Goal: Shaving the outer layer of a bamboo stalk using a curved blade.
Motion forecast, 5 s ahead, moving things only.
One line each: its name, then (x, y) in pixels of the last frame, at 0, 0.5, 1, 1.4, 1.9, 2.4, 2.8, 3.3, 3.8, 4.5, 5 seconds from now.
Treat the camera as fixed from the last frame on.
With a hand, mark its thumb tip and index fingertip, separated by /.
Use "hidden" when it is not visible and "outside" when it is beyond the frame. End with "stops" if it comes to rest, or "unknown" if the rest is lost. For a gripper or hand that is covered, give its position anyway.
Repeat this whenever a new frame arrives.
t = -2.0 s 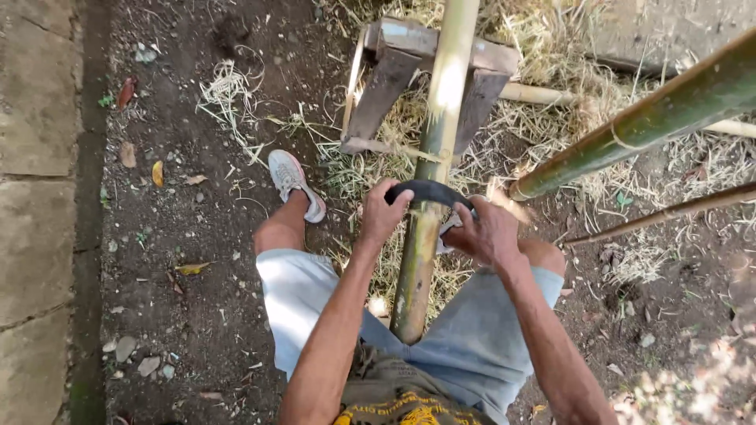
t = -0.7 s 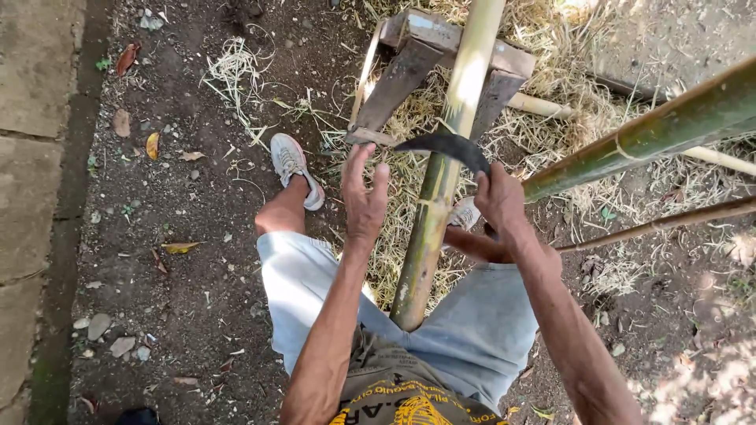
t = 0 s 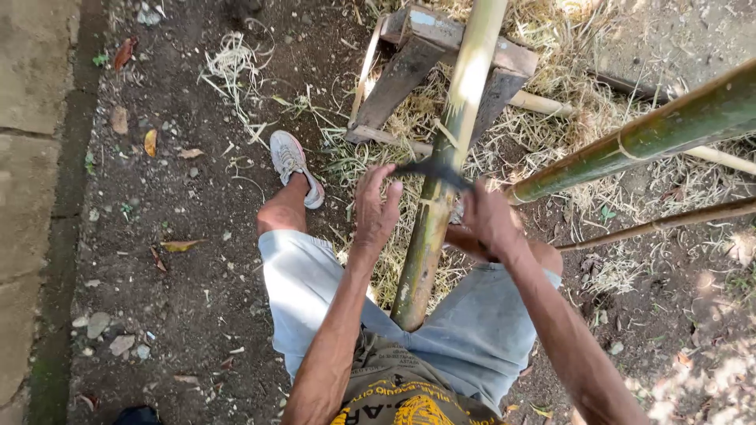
curved dark blade: (439, 171) (443, 183) (443, 186) (447, 171) (444, 168) (445, 159) (451, 157) (437, 194) (454, 146) (454, 162) (445, 190)
left hand: (396, 182)/(393, 169) (419, 186)/(418, 182) (417, 195)/(413, 183) (419, 176)/(420, 170) (397, 153)/(385, 130) (394, 159)/(382, 140) (392, 157)/(381, 138) (399, 158)/(390, 141) (426, 149)/(425, 144) (428, 165)/(426, 160) (418, 193)/(413, 183)
right hand: (472, 187)/(477, 194) (459, 196)/(477, 199) (458, 201)/(473, 201) (466, 179)/(480, 187) (475, 177)/(482, 188) (462, 189)/(471, 198) (484, 172)/(487, 186) (450, 215)/(459, 221) (469, 159)/(484, 172) (467, 175)/(480, 190) (461, 206)/(475, 214)

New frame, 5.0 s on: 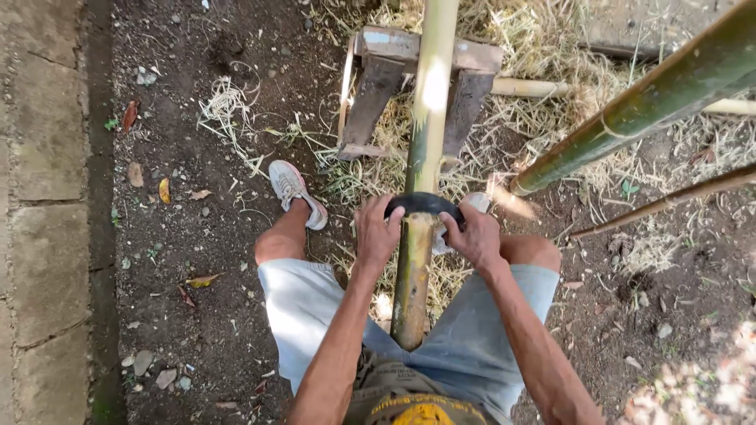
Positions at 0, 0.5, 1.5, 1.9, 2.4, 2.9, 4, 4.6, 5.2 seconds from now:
curved dark blade: (426, 202) (430, 169) (423, 203) (422, 180) (437, 149) (443, 96) (433, 103) (430, 206) (443, 96)
left hand: (398, 209)/(394, 199) (404, 170)/(401, 168) (394, 212)/(392, 208) (383, 160)/(382, 173) (401, 154)/(404, 154) (408, 105)/(409, 91) (407, 115)/(402, 108) (393, 212)/(399, 201) (413, 103)/(410, 97)
right hand: (444, 216)/(462, 221) (446, 181)/(462, 192) (446, 218)/(458, 220) (458, 192)/(456, 188) (461, 161)/(470, 164) (472, 112)/(475, 122) (459, 116)/(458, 94) (444, 220)/(456, 207) (453, 106)/(476, 100)

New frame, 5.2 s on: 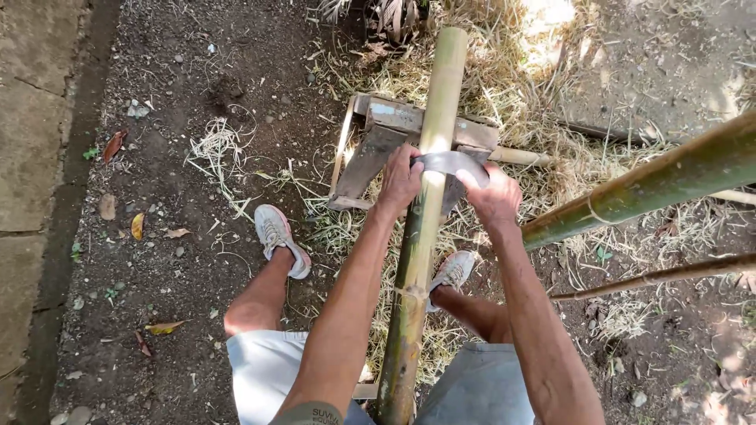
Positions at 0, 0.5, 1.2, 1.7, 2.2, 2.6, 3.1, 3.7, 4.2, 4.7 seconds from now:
curved dark blade: (448, 162) (439, 258) (448, 186) (432, 258) (438, 199) (434, 207) (427, 225) (427, 241) (403, 207) (396, 231)
left hand: (419, 165)/(416, 160) (404, 261)/(405, 264) (413, 189)/(407, 191) (402, 258)/(396, 263) (402, 215)/(396, 202) (396, 221)/(390, 206) (393, 236)/(389, 230) (393, 255)/(390, 239) (423, 368)/(417, 338) (419, 366)/(390, 347)
right hand: (458, 173)/(479, 169) (449, 271)/(464, 260) (462, 196)/(476, 194) (452, 273)/(468, 268) (463, 212)/(474, 208) (460, 224)/(473, 225) (452, 239)/(464, 239) (455, 258)/(467, 254) (435, 233)/(444, 245) (426, 262)/(432, 262)

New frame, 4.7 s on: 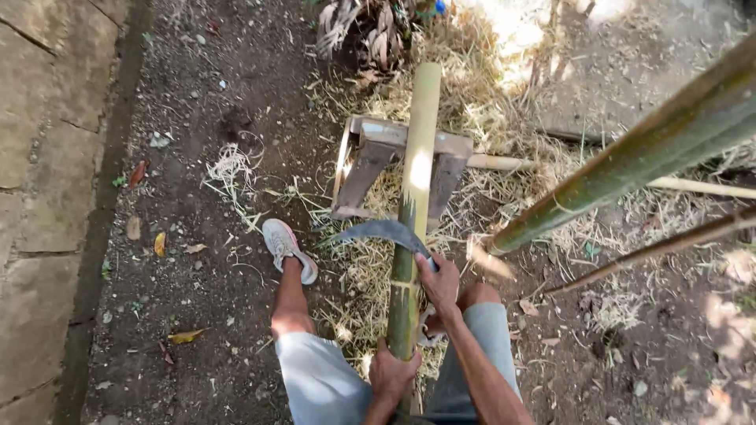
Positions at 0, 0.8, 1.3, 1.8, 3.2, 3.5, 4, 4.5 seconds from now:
curved dark blade: (389, 230) (399, 216) (412, 203) (406, 255) (398, 275) (404, 203) (405, 204) (393, 285)
left hand: (420, 355)/(392, 341) (420, 344)/(385, 325) (386, 206)/(378, 192) (376, 266)/(368, 253) (368, 283)/(362, 272) (375, 213)/(375, 207) (376, 211)/(373, 198) (362, 293)/(355, 280)
right hand: (418, 256)/(425, 257) (430, 241)/(430, 243) (434, 218)/(435, 213) (428, 268)/(431, 261) (422, 285)/(432, 275) (429, 214)/(437, 213) (432, 217)/(438, 216) (420, 297)/(430, 287)

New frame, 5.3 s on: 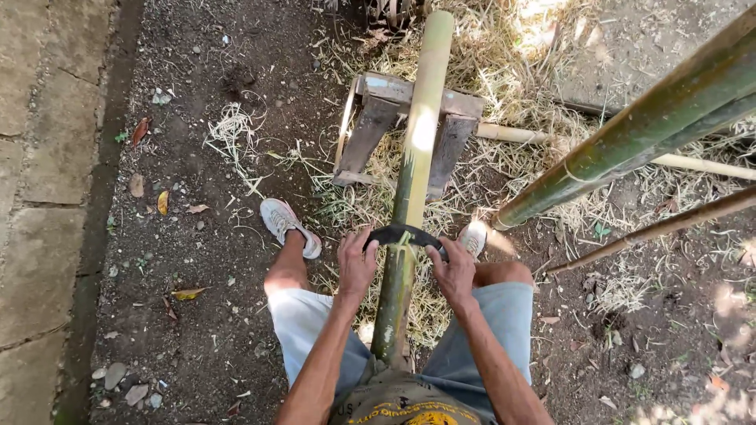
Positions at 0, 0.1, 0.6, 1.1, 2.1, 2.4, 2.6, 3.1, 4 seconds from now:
curved dark blade: (406, 234) (407, 234) (411, 230) (421, 164) (414, 234) (406, 236) (412, 210) (427, 139) (414, 232)
left hand: (374, 241)/(367, 228) (375, 237)/(369, 225) (379, 234)/(377, 223) (389, 173)/(389, 166) (383, 238)/(377, 223) (374, 241)/(370, 226) (378, 221)/(375, 209) (393, 147)/(396, 141) (382, 237)/(379, 226)
right hand: (429, 247)/(440, 239) (429, 245)/(437, 237) (432, 246)/(443, 236) (447, 177)/(452, 176) (438, 248)/(449, 241) (432, 250)/(442, 240) (438, 225)/(448, 224) (451, 147)/(464, 154) (439, 247)/(450, 244)

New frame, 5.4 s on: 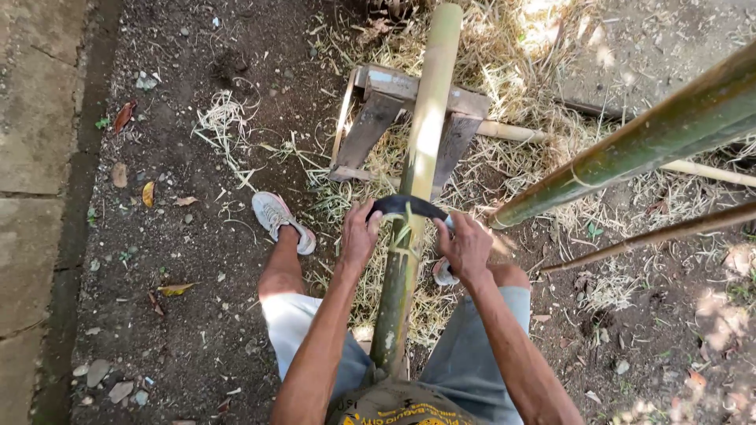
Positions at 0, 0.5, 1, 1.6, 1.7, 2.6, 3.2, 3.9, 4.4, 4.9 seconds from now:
curved dark blade: (410, 205) (409, 242) (429, 143) (417, 197) (410, 214) (426, 139) (409, 215) (405, 251) (415, 235) (427, 145)
left hand: (376, 213)/(371, 200) (373, 252)/(371, 240) (397, 154)/(393, 141) (385, 204)/(379, 190) (379, 222)/(375, 207) (400, 150)/(401, 143) (376, 221)/(377, 211) (416, 213)/(415, 200) (415, 204)/(397, 193) (401, 148)/(401, 143)
right hand: (437, 222)/(452, 226) (436, 256)/(448, 257) (456, 156)/(467, 169) (442, 217)/(457, 224) (437, 234)/(454, 237) (454, 149)/(465, 154) (433, 232)/(445, 233) (427, 266)/(435, 254) (432, 256)/(437, 247) (453, 162)/(455, 173)

